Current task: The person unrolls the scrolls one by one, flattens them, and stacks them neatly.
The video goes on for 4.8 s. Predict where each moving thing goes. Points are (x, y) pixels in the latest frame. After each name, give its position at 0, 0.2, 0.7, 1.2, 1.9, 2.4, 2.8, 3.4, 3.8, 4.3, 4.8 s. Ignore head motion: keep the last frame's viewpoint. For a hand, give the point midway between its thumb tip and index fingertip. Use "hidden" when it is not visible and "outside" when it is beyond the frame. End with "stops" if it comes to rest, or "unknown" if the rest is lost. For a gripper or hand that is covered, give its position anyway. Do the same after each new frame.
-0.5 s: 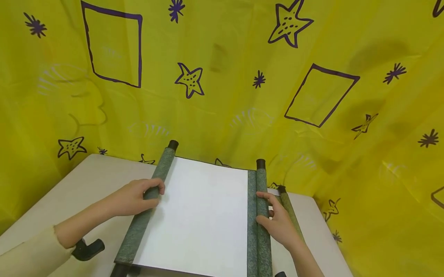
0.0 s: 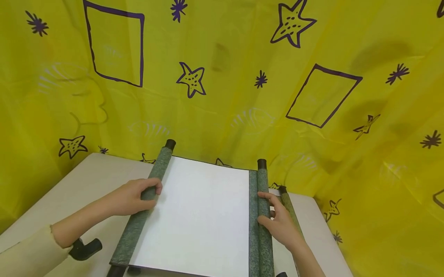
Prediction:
green-backed white scroll with black ends: (205, 212) (204, 212) (204, 213) (204, 213) (201, 214) (201, 214) (199, 215) (198, 215) (197, 214) stops
left hand: (159, 199) (157, 198) (156, 198) (153, 197) (146, 197) (143, 197) (143, 199) (136, 194) (131, 195) (130, 192) (133, 191)
right hand: (261, 205) (262, 205) (265, 207) (267, 207) (267, 208) (269, 209) (270, 210) (272, 210) (272, 210) (272, 209) (267, 210)

